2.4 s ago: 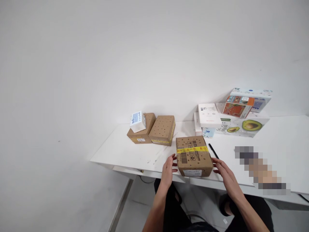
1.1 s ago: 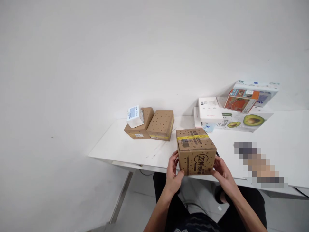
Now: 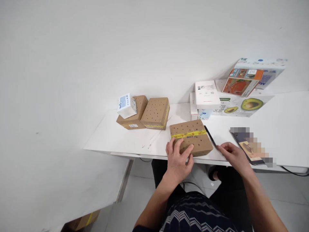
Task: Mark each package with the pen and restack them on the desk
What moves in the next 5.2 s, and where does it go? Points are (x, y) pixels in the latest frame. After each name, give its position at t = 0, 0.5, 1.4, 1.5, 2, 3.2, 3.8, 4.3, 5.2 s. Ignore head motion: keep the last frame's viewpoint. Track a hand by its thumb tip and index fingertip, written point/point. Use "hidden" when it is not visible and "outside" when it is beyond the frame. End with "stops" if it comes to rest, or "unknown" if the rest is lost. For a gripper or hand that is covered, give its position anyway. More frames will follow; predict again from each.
black pen: (211, 138) (213, 137) (179, 127) (177, 128) (173, 128) (215, 136) (212, 142) stops
smartphone with picture on its case: (250, 145) (250, 145) (250, 145) (250, 145) (250, 145) (250, 145) (246, 140) (253, 152) (193, 157)
left hand: (189, 155)/(193, 146) (194, 158)/(196, 148) (195, 149)/(189, 139) (195, 149)/(189, 139) (194, 148)/(188, 138) (194, 148)/(188, 139) stops
right hand: (217, 145)/(220, 150) (216, 140)/(219, 142) (184, 128)/(186, 130) (185, 128)/(184, 130) (184, 129)/(185, 132) (215, 138)/(219, 139) (236, 142)/(251, 137) (256, 146)/(248, 140) (199, 145)/(181, 152)

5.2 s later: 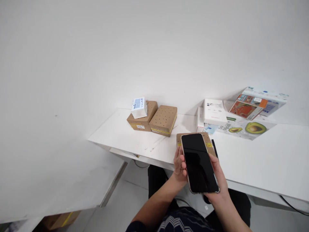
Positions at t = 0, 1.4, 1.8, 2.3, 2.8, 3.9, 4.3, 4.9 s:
brown cardboard box with yellow tape: (194, 147) (191, 147) (194, 147) (195, 147) (194, 148) (160, 104) stops
smartphone with picture on its case: (199, 162) (206, 162) (237, 166) (248, 162) hidden (251, 164) stops
flat white power bank box: (200, 119) (200, 119) (200, 119) (200, 119) (200, 119) (200, 119) (200, 119) (185, 150)
left hand: (198, 159)/(194, 149) (193, 157)/(194, 149) (201, 162)/(194, 148) (206, 164)/(196, 147) (193, 175)/(192, 145) (170, 109)/(163, 101) (205, 132)/(200, 122) (172, 145)/(168, 141)
right hand: (205, 153)/(188, 156) (209, 153)/(192, 147) (245, 157)/(227, 150) (241, 163)/(249, 159) unknown

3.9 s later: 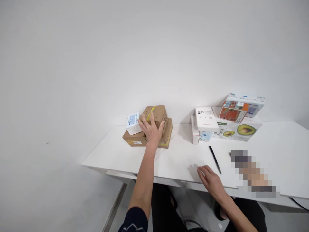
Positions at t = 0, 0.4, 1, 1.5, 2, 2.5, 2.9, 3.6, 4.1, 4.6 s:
black pen: (215, 159) (215, 159) (215, 159) (215, 159) (215, 155) (225, 167) (224, 174) (225, 177) (227, 181) (264, 169)
flat white power bank box: (195, 130) (194, 128) (185, 162) (191, 165) (193, 166) (196, 161) (196, 163) (199, 164) stops
left hand: (164, 123)/(156, 116) (201, 140)/(195, 131) (171, 159)/(167, 154) (175, 159)/(173, 154) (178, 161)/(174, 154) (180, 167)/(177, 157) (177, 174)/(181, 169) (181, 169)/(179, 163) (181, 169)/(180, 165) (184, 171)/(185, 169)
right hand: (199, 172)/(196, 170) (200, 170)/(199, 172) (209, 164)/(207, 160) (210, 165)/(211, 162) (220, 160)/(221, 161) (219, 165)/(220, 174) (217, 173)/(222, 185) (217, 175)/(216, 170) (219, 176)/(217, 172) (263, 160)/(248, 160)

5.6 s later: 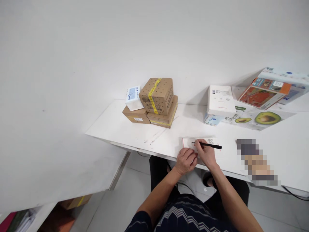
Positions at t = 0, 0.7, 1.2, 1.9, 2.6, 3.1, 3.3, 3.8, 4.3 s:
black pen: (208, 144) (206, 144) (259, 149) (228, 146) stops
flat white power bank box: (199, 146) (198, 145) (203, 148) (195, 142) (180, 117) (176, 108) stops
flat white power bank box: (222, 101) (222, 101) (222, 101) (222, 101) (222, 101) (222, 101) (222, 101) (207, 97) (191, 142)
left hand: (196, 158)/(198, 154) (196, 158)/(198, 155) (191, 159)/(189, 149) (186, 156)/(181, 142) (177, 133)/(174, 131) (177, 122)/(177, 124) (197, 123)/(196, 114) (195, 114)/(193, 105) (174, 145)/(170, 139)
right hand: (196, 141)/(195, 144) (194, 141)/(194, 144) (242, 149)/(239, 152) (228, 153)/(228, 152) (182, 126)/(181, 120) (189, 123)/(186, 121) (201, 135)/(197, 135) (205, 145)/(200, 145) (214, 148)/(210, 142)

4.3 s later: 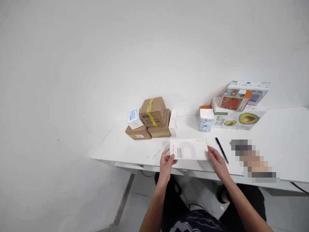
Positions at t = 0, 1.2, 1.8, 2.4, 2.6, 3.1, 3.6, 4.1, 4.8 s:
black pen: (222, 150) (222, 150) (220, 147) (203, 147) (202, 148) (199, 149) (200, 149) (222, 148) (231, 160)
flat white power bank box: (189, 150) (193, 151) (195, 152) (195, 151) (195, 151) (194, 150) (195, 150) (196, 150) (199, 150)
left hand: (173, 154)/(170, 149) (173, 148)/(171, 143) (180, 159)/(181, 155) (188, 159)/(190, 157) (189, 159)/(190, 157) (189, 159)/(190, 158) (189, 159)/(190, 158) (188, 159)/(189, 157) (181, 155)/(179, 150)
right hand: (209, 151)/(206, 147) (207, 152)/(208, 148) (222, 152)/(224, 154) (194, 148)/(194, 149) (192, 149)/(193, 152) (192, 151)/(192, 153) (192, 150)/(192, 153) (215, 143)/(213, 143) (223, 148)/(221, 149)

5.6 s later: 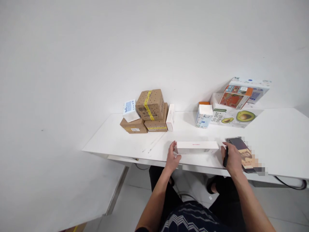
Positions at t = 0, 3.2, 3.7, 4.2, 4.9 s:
black pen: (226, 156) (211, 150) stops
smartphone with picture on its case: (245, 155) (189, 162) (188, 161) (199, 160) (244, 149)
flat white power bank box: (197, 147) hidden hidden (191, 139) (175, 133)
right hand: (223, 147)/(221, 143) (193, 154)/(178, 152) (191, 152)/(177, 150) (203, 153)/(191, 150) (235, 150)/(245, 145)

